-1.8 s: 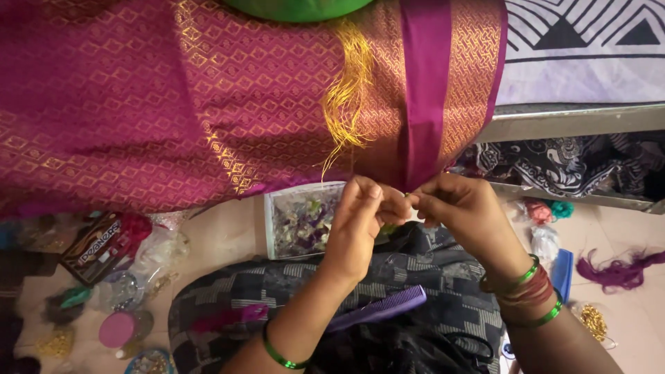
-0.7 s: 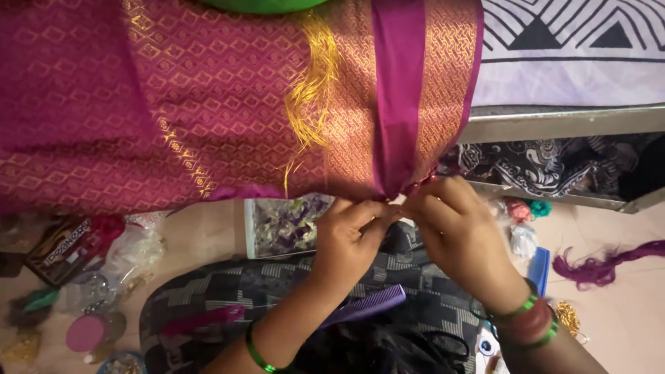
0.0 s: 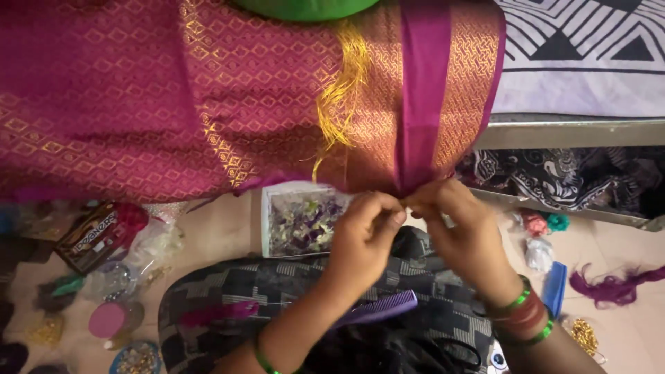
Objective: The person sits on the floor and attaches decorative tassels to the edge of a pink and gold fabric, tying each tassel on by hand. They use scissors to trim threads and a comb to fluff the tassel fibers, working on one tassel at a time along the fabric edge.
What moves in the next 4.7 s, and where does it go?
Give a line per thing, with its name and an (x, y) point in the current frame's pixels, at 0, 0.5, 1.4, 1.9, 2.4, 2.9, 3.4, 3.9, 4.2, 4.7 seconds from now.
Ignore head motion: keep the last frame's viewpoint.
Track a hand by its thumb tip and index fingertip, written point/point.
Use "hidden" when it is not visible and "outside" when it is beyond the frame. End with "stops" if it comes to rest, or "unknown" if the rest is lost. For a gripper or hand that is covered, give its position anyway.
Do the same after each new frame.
lime green thread bundle with needle: hidden (401, 216) (391, 221) (387, 219) (383, 217) (378, 215) (398, 224) (401, 195) (400, 193) (385, 186)
left hand: (400, 214)/(398, 212) (407, 226)/(405, 224) (390, 211)/(384, 211) (403, 200)/(402, 200) (389, 205)/(388, 207) (404, 218)/(399, 215) (386, 195)/(385, 198) (405, 214)/(401, 211) (396, 208)/(391, 203) (376, 190)/(371, 193)
right hand: (424, 210)/(415, 200) (422, 192)/(423, 187) (425, 218)/(418, 208) (423, 224)/(418, 215) (402, 203)/(403, 177) (420, 216)/(415, 205) (435, 211)/(443, 211) (433, 271)/(422, 262) outside/(456, 363) (513, 372)/(508, 361)

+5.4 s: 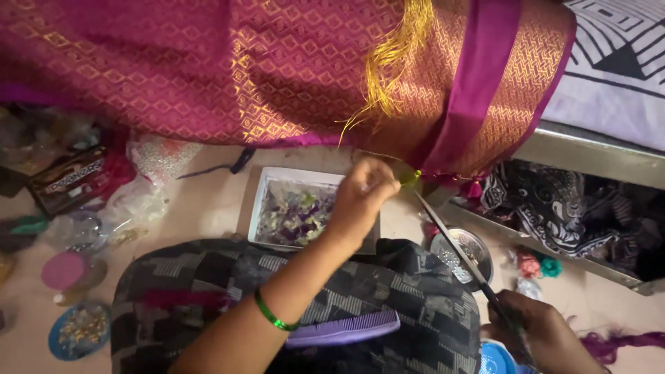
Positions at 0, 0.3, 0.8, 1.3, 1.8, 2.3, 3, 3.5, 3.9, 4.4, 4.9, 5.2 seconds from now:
purple comb: (343, 329) (343, 329) (343, 329) (343, 329) (343, 329) (343, 329) (343, 329) (343, 329) (343, 329) (349, 288) (341, 283) (418, 240)
black-handled scissors: (480, 280) (515, 267) (485, 225) (492, 306) (402, 347) stops
lime green thread bundle with needle: (405, 179) (407, 189) (404, 183) (363, 232) (319, 280) (342, 216) (439, 276) (474, 271) (409, 275) (217, 221) (203, 234) (203, 228)
left hand: (394, 185)/(390, 181) (423, 173)/(424, 153) (403, 190)/(407, 189) (367, 227)/(372, 235) (298, 322)/(308, 326) (322, 226)/(316, 187) (438, 273)/(448, 241) (347, 263)/(341, 264) (405, 281)/(418, 269) (186, 206)/(187, 199) (184, 199)/(186, 192) (174, 198)/(174, 193)
right hand: (490, 337)/(501, 323) (531, 335)/(543, 314) (498, 279)/(511, 246) (503, 324)/(503, 317) (376, 269)/(365, 261) (400, 212)/(391, 199) (459, 273)/(461, 263) (645, 296)/(608, 290) (419, 280)/(426, 270) (393, 294)/(378, 280) (392, 306)/(381, 283) (435, 286)/(430, 272)

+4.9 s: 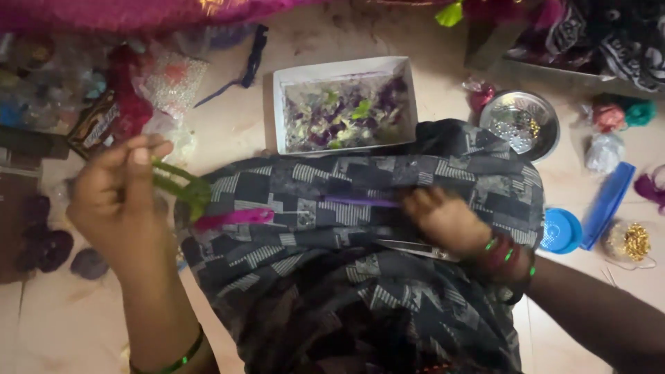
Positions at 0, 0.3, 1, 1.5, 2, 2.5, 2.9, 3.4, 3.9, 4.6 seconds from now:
purple comb: (372, 201) (456, 138) (649, 90) (648, 145) (546, 148) (479, 214) (428, 247) (448, 257) (611, 219) (609, 231)
lime green thread bundle with needle: (182, 187) (183, 180) (205, 178) (444, 138) (510, 243) (503, 254) stops
left hand: (140, 152)/(140, 143) (131, 153)/(130, 148) (166, 148)/(165, 142) (483, 203)/(482, 203) (558, 197)/(558, 128) (496, 214)/(500, 222) (384, 274)/(371, 279) (261, 215)/(273, 201) (297, 134)/(305, 102) (341, 131)/(355, 104)
right hand: (430, 216)/(413, 195) (479, 188)/(472, 173) (637, 170)/(625, 172) (628, 206)/(627, 200) (574, 217)/(562, 207) (544, 160)/(537, 110) (426, 170)/(409, 157) (474, 192)/(471, 173) (625, 230)/(644, 205) (546, 260)/(534, 248)

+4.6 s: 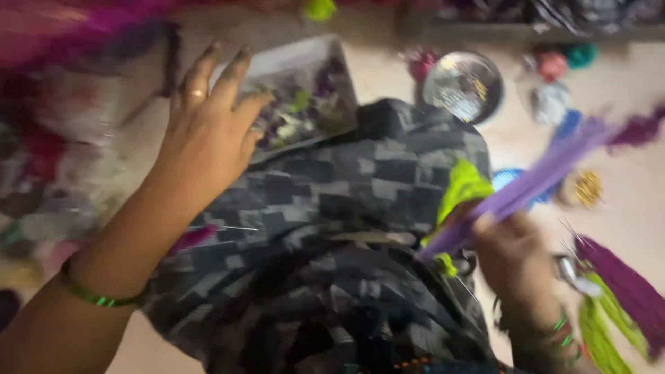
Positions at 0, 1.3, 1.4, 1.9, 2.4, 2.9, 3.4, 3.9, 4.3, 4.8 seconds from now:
purple comb: (517, 189) outside outside (521, 257) stops
blue comb: (564, 133) (564, 133) (564, 133) (564, 133) (556, 142) (440, 154) (445, 138) (444, 150) (506, 136) (553, 142)
lime green thread bundle with needle: (460, 197) (425, 127) (397, 117) (463, 80) (461, 160) (457, 162) (422, 183) (416, 185) (416, 187) (418, 181)
left hand: (259, 136)/(266, 106) (407, 93)/(411, 84) (387, 78)/(394, 64) (524, 82)/(530, 80) (429, 177)/(442, 159) (411, 184)/(424, 200) (381, 194)/(388, 210) (369, 198)/(377, 214) (363, 194)/(372, 209) (366, 201)/(374, 215)
right hand: (482, 224)/(471, 214) outside (633, 209)/(644, 205) (530, 189)/(531, 187) (537, 156)/(551, 162) (493, 187)/(495, 176) (479, 178)/(483, 176) (491, 190)/(492, 181) (495, 192)/(491, 190) (520, 192)/(518, 183)

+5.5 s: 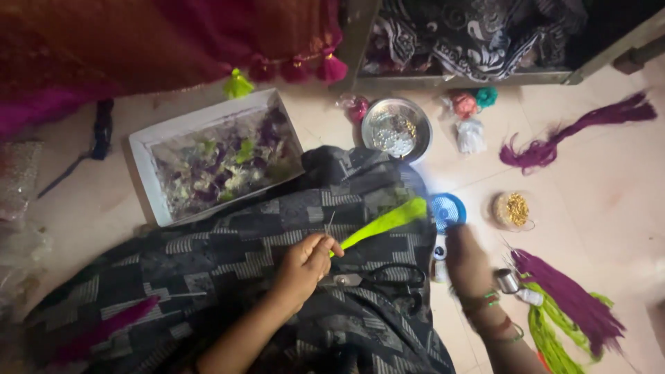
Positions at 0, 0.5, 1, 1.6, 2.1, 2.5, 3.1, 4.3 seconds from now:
blue comb: (450, 193) (424, 203) (380, 237) (385, 248) (117, 354) stops
lime green thread bundle with needle: (384, 222) (379, 216) (390, 214) (261, 244) (288, 210) (406, 159) (318, 175) (285, 190)
pink and gold fabric: (156, 47) (156, 47) (156, 47) (156, 47) (156, 47) (156, 47) (76, 31) (70, 36)
left hand: (330, 238)/(338, 252) (332, 239)/(341, 253) (333, 240)/(341, 256) (244, 210)/(249, 202) (287, 228)/(285, 223) (302, 212)/(298, 219) (264, 142)/(283, 145) (242, 148)/(273, 156)
right hand: (444, 242)/(443, 235) (444, 239)/(445, 230) (438, 254)/(433, 241) (439, 248)/(435, 230) (312, 216)/(301, 201) outside/(583, 58) (325, 150)/(316, 151) (312, 138)/(285, 140)

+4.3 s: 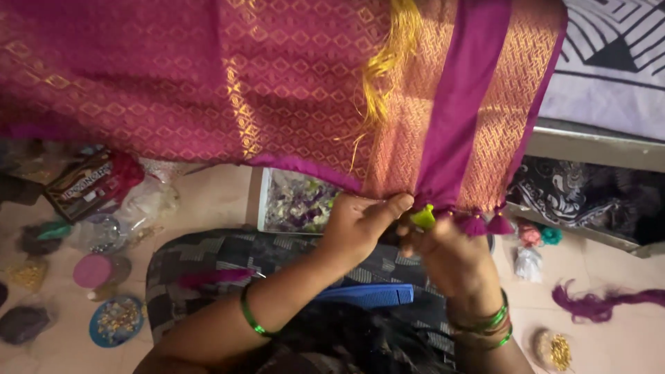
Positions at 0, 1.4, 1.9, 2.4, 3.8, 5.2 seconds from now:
blue comb: (362, 296) (362, 296) (362, 296) (362, 296) (372, 299) (464, 228)
lime green thread bundle with needle: (407, 237) (411, 202) (476, 159) (483, 255) (403, 200) (401, 203)
pink and gold fabric: (296, 93) (307, 119) (314, 115) (311, 122) (317, 121) (311, 91)
left hand: (406, 202)/(414, 212) (411, 183)/(427, 201) (408, 176)/(422, 194) (405, 193)/(416, 184) (431, 175)/(432, 174) (423, 173)/(418, 178)
right hand: (442, 209)/(419, 204) (465, 164)/(475, 163) unknown

